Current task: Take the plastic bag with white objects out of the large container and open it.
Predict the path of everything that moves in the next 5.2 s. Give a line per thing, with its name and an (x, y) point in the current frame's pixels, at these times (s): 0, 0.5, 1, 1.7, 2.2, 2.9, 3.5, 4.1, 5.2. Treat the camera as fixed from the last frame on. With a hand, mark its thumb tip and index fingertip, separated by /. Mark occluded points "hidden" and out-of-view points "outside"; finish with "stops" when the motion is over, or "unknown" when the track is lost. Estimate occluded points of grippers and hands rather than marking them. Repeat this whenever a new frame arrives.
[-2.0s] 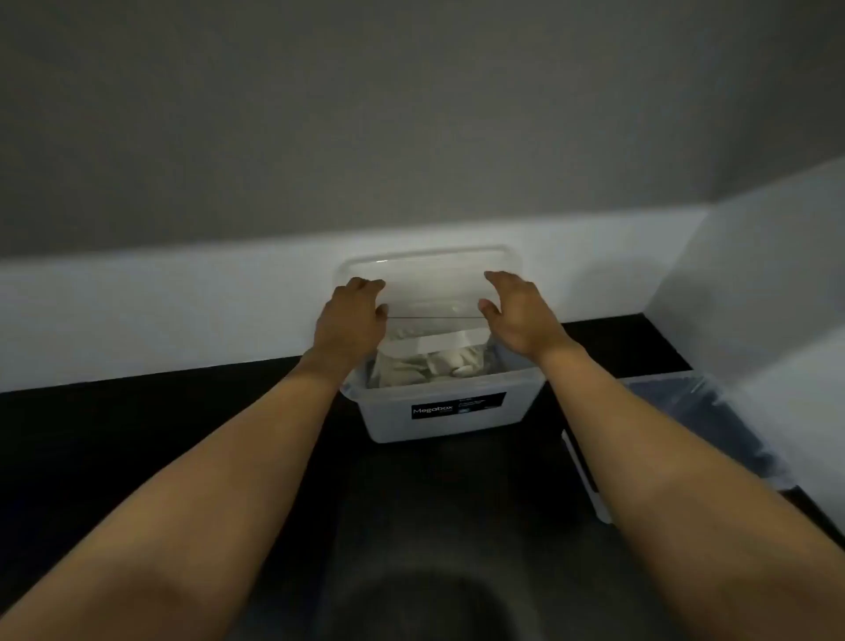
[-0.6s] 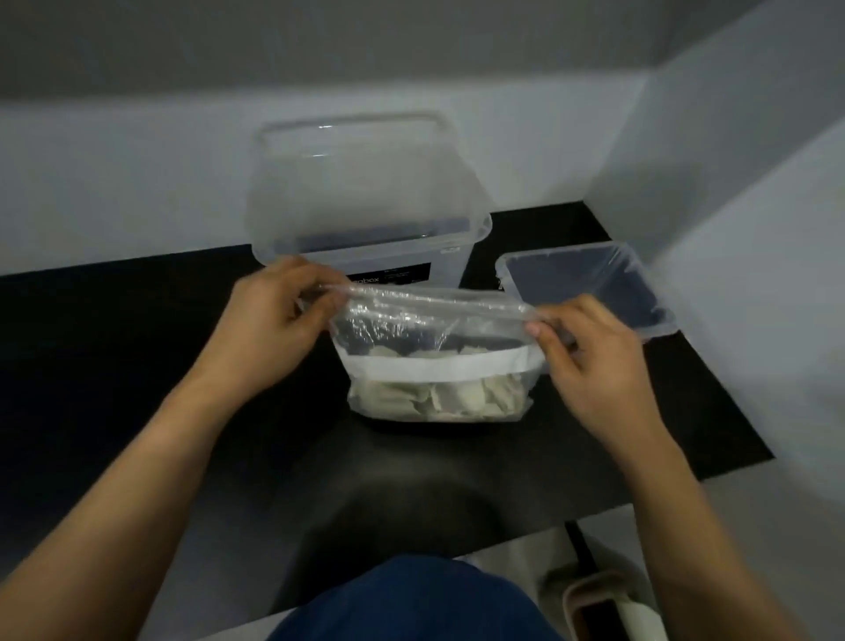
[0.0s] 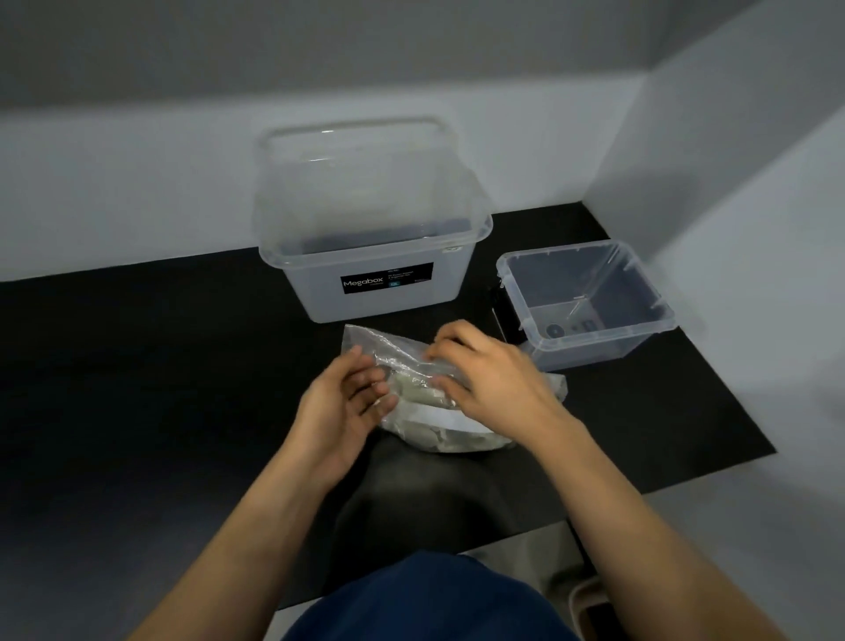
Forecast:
clear zip bag of tea bags: (436, 403) (431, 415) (438, 411) (454, 407) (459, 411) (462, 408) (457, 394) (442, 386) (407, 403)
left hand: (368, 352)/(378, 357) (385, 315)/(393, 313) (407, 317)/(413, 317) (412, 295)/(415, 315) (432, 324)/(431, 336) (468, 366)/(459, 389) (442, 402)/(428, 392) (456, 475)/(389, 388) (389, 347)/(391, 377)
right hand: (434, 380)/(428, 349) (424, 350)/(407, 347) (421, 296)/(421, 313) (436, 280)/(438, 296) (432, 300)/(433, 311) (474, 330)/(470, 345) (521, 346)/(535, 362) (514, 330)/(522, 344) (467, 344)/(468, 321)

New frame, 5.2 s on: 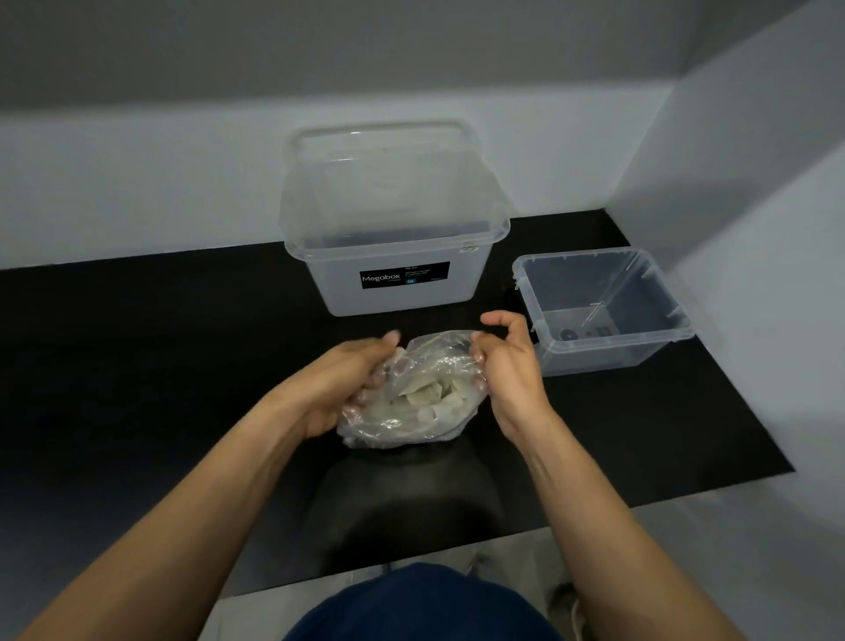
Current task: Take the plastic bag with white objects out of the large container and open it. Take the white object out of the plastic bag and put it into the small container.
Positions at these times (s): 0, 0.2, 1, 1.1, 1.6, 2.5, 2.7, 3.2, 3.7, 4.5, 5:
clear zip bag of tea bags: (417, 394) (413, 401) (419, 366) (417, 363) (416, 355) (418, 346) stops
white tea bag: hidden hidden hidden hidden hidden hidden hidden (401, 326) (493, 278) (554, 292) (548, 292)
white tea bag: hidden hidden hidden hidden hidden hidden hidden (396, 302) (433, 263) (505, 263) (514, 268)
left hand: (402, 338)/(403, 368) (412, 347)/(407, 380) (386, 396)/(405, 326) (391, 394)/(402, 316) (377, 374)/(409, 312) (407, 334)/(401, 324) (407, 328)/(403, 325) (388, 302)/(386, 296) (422, 265)/(422, 263) (501, 279)/(492, 267) (512, 287)/(503, 276)
right hand: (478, 341)/(481, 318) (484, 333)/(481, 309) (441, 410)/(446, 339) (456, 388)/(448, 333) (457, 379)/(450, 315) (419, 363)/(421, 353) (427, 359)/(429, 355) (442, 331)/(441, 324) (527, 287)/(523, 277) (545, 298)/(539, 303) (538, 298)/(531, 300)

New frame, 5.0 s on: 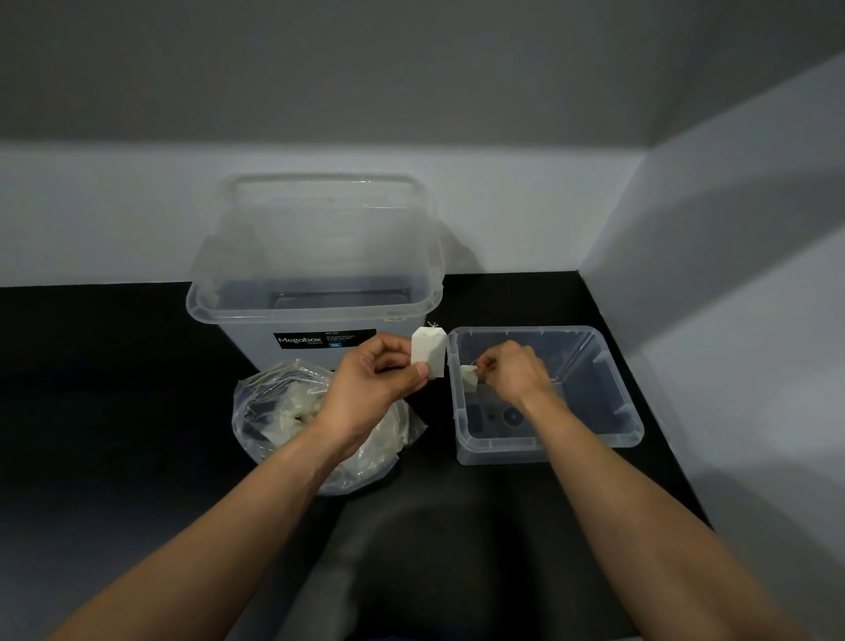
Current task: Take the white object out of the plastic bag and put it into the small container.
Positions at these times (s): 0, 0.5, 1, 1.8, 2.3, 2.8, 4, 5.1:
clear zip bag of tea bags: (321, 427) (321, 427) (321, 427) (321, 427) (321, 427) (321, 418) (341, 415) (341, 415)
white tea bag: (428, 350) (451, 346) (492, 339) (467, 373) (458, 379) stops
left hand: (424, 371)/(418, 356) (453, 367)/(443, 347) (481, 405)/(464, 344) (478, 443)/(464, 366) (288, 428)/(294, 419) (285, 435)/(291, 402) (292, 430)/(304, 384) (322, 417)/(329, 392)
right hand: (482, 370)/(475, 371) (499, 342)/(492, 338) (499, 330)/(493, 321) (474, 374)/(477, 365) (335, 411)/(325, 404) (355, 411)/(346, 397) (333, 409)/(333, 409) (337, 407)/(342, 383)

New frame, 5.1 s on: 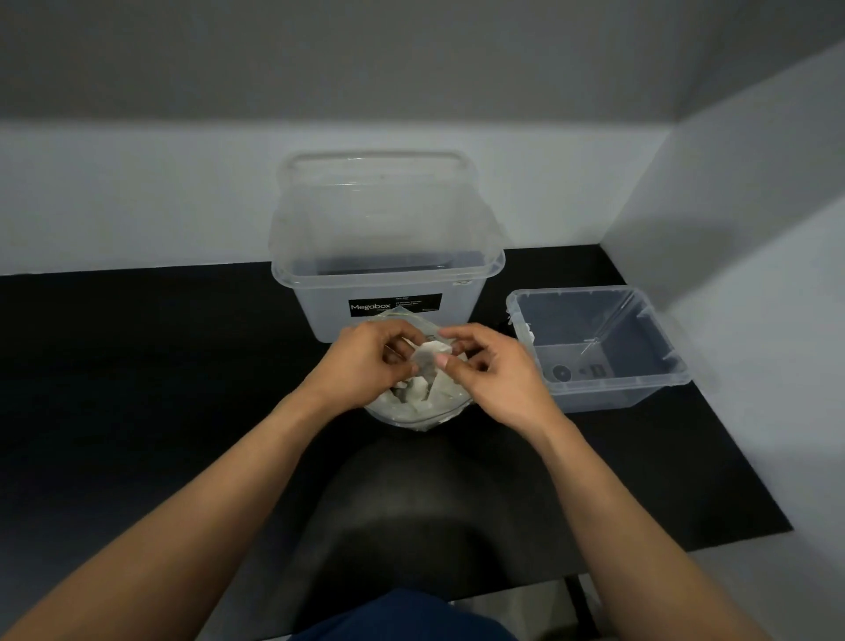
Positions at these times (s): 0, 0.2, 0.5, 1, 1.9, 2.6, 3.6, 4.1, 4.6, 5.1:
white tea bag: (429, 358) (452, 342) (556, 306) (528, 341) hidden hidden hidden hidden hidden hidden
white tea bag: hidden hidden hidden hidden hidden (381, 356) (532, 298) (548, 361) (547, 349) (547, 349)
left hand: (419, 370)/(427, 346) (435, 355)/(438, 331) (404, 372)/(410, 367) (386, 373)/(397, 365) (394, 363)/(390, 364) (377, 359)/(376, 357) (391, 362)/(401, 354) (405, 362)/(408, 349) (406, 357)/(410, 354) (459, 343)/(457, 324)
right hand: (439, 358)/(438, 338) (465, 331)/(461, 326) (571, 297)/(567, 293) (532, 342)/(531, 343) (437, 375)/(427, 377) (385, 362)/(378, 345) (555, 284)/(549, 280) (548, 352)/(544, 353) (540, 319)/(539, 317) (490, 323)/(484, 317)

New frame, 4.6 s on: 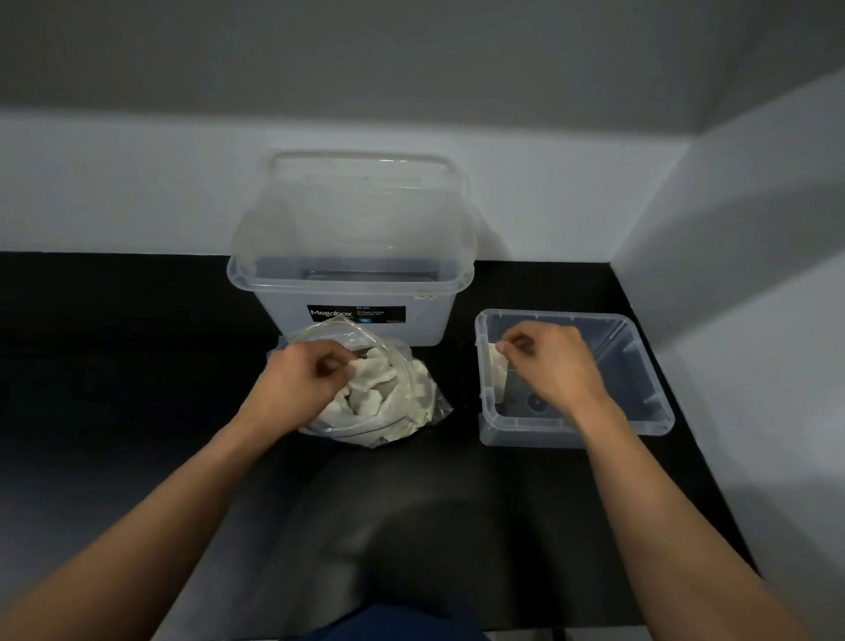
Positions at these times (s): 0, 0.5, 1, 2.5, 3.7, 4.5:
clear zip bag of tea bags: (366, 383) (366, 383) (366, 383) (366, 383) (407, 449) (411, 450)
white tea bag: hidden (405, 344) (479, 335) hidden hidden hidden
left hand: (349, 370)/(353, 367) (390, 363)/(391, 342) (465, 369)/(466, 345) (306, 371)/(294, 356) (357, 475)/(398, 395) (399, 461)/(390, 453)
right hand: (502, 342)/(503, 340) (423, 346)/(420, 338) (497, 318)/(489, 310) (373, 382)/(368, 378) (435, 449)/(431, 432) (458, 451)/(446, 435)

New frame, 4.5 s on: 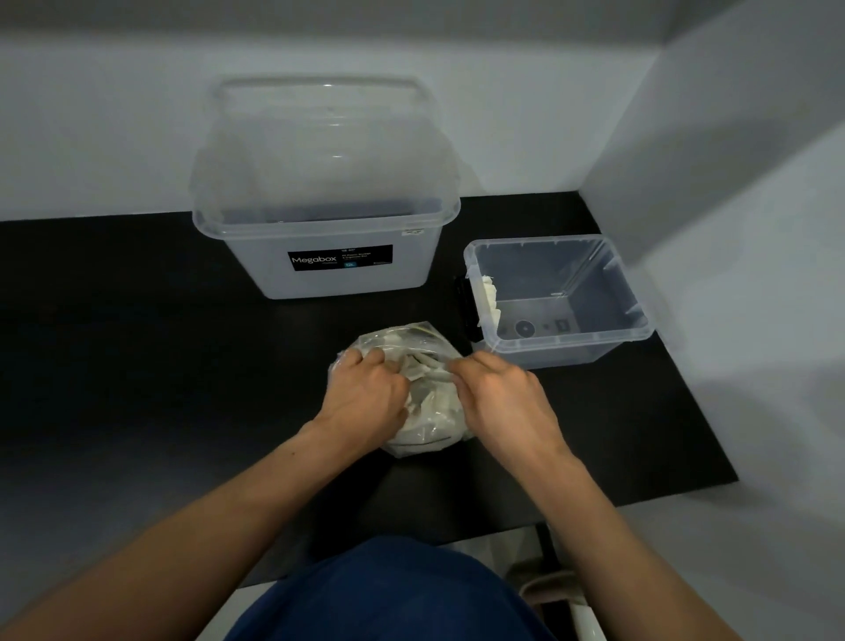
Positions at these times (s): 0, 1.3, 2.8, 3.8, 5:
clear zip bag of tea bags: (417, 386) (421, 393) (421, 393) (413, 391) (432, 403)
white tea bag: hidden (473, 279) (499, 322) hidden hidden
left hand: (405, 399)/(394, 393) (472, 258)/(478, 254) (508, 332)/(497, 299) (379, 394)/(397, 384) (414, 399)/(399, 406)
right hand: (466, 379)/(452, 367) (524, 257)/(516, 230) (511, 304)/(517, 303) (457, 398)/(442, 390) (469, 406)/(470, 396)

